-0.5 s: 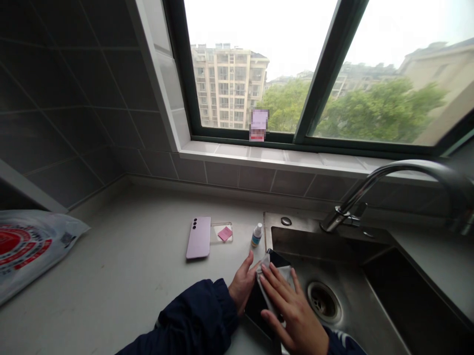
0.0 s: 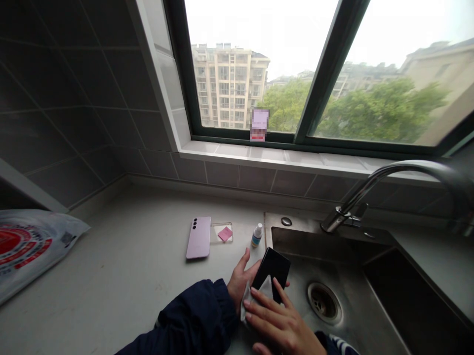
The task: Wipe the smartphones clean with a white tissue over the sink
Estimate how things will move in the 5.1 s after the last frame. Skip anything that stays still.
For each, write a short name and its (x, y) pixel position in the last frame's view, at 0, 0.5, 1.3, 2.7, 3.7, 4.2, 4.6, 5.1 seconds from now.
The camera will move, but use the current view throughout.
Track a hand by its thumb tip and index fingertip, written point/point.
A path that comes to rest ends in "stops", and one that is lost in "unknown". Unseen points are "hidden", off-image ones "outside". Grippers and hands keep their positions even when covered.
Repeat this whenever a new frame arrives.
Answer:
black smartphone: (268, 282) (268, 289) (267, 297) (252, 301) (222, 231) stops
white tissue: (256, 299) (267, 282) (284, 263) (291, 273) (290, 274) stops
left hand: (249, 247)/(281, 260) (250, 249)/(282, 261) (254, 254)/(281, 257) (250, 271)/(258, 272) (223, 227)/(215, 210) (217, 226)/(217, 211) (228, 230)/(219, 215) (236, 238)/(227, 220)
right hand: (259, 344)/(245, 318) (265, 317)/(255, 287) (290, 283)/(282, 262) (302, 264)/(290, 258) (303, 266)/(287, 260) (302, 266)/(286, 261) (302, 266)/(285, 261) (298, 268)/(286, 261)

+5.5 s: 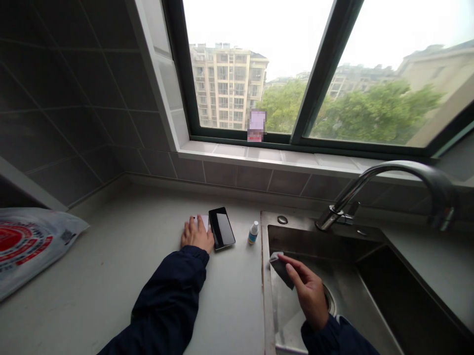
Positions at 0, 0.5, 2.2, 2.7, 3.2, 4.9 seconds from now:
lilac-backed smartphone: (195, 235) (195, 225) (272, 300) (274, 300) (276, 296) hidden
white tissue: (281, 267) (281, 267) (273, 280) (260, 292) (261, 287) (263, 284)
left hand: (209, 229)/(200, 215) (202, 228)/(194, 207) (254, 258)/(272, 256) (251, 255)/(272, 259) (253, 253)/(275, 262) unknown
right hand: (288, 265)/(281, 256) (290, 265)/(282, 257) (276, 301)/(267, 275) (265, 326)/(257, 292) (270, 326)/(258, 306) (269, 320)/(258, 292)

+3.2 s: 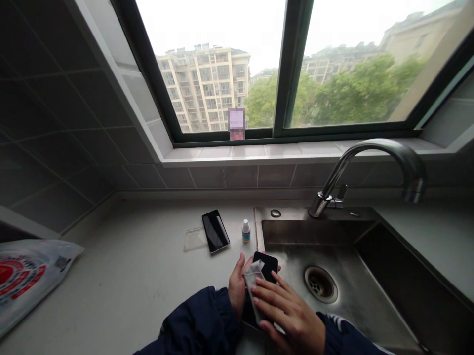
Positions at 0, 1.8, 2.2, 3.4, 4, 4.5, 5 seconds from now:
white tissue: (254, 284) (256, 281) (264, 271) (273, 268) (272, 266) (266, 273) (248, 302)
right hand: (265, 320)/(251, 303) (265, 315)/(251, 289) (269, 297)/(258, 274) (281, 282)/(270, 275) (280, 283)/(269, 275) (276, 299)/(264, 292) (259, 351)/(245, 314)

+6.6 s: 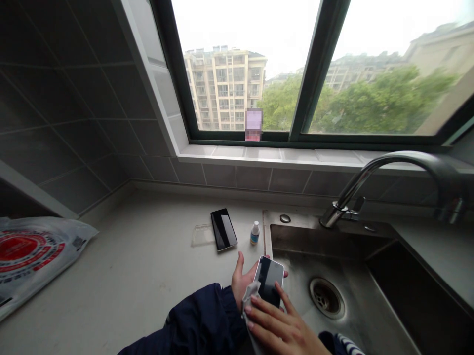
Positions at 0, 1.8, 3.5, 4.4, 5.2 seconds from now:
white tissue: (253, 306) (270, 279) (273, 285) (283, 289) (303, 263)
right hand: outside/(249, 325) (273, 307)/(265, 277) (282, 307)/(270, 295) (287, 279)/(286, 276) (312, 271)/(313, 267)

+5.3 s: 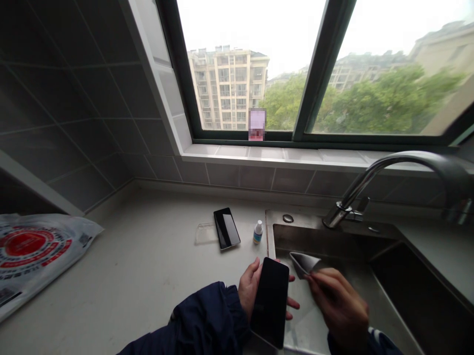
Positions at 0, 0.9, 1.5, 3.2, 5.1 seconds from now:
white tissue: (306, 264) (270, 295) (270, 295) (274, 264) (267, 287)
right hand: (308, 282)/(308, 279) (289, 307)/(274, 297) (286, 306)/(272, 296) (285, 296)/(277, 271) (273, 330)/(263, 296)

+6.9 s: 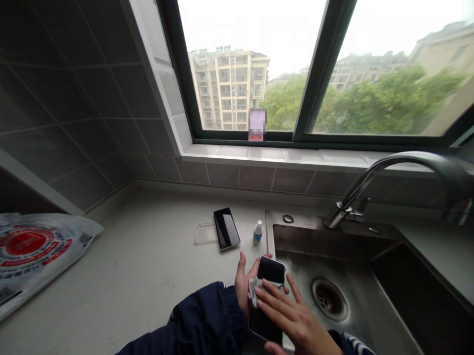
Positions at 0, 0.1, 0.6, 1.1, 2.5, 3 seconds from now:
white tissue: (261, 292) (260, 303) (257, 322) (256, 316) (266, 287) (261, 317)
right hand: (269, 344)/(258, 303) (268, 354)/(256, 314) (270, 353)/(256, 347) (269, 351)/(255, 333) (280, 317)/(267, 294) (275, 354)/(265, 329)

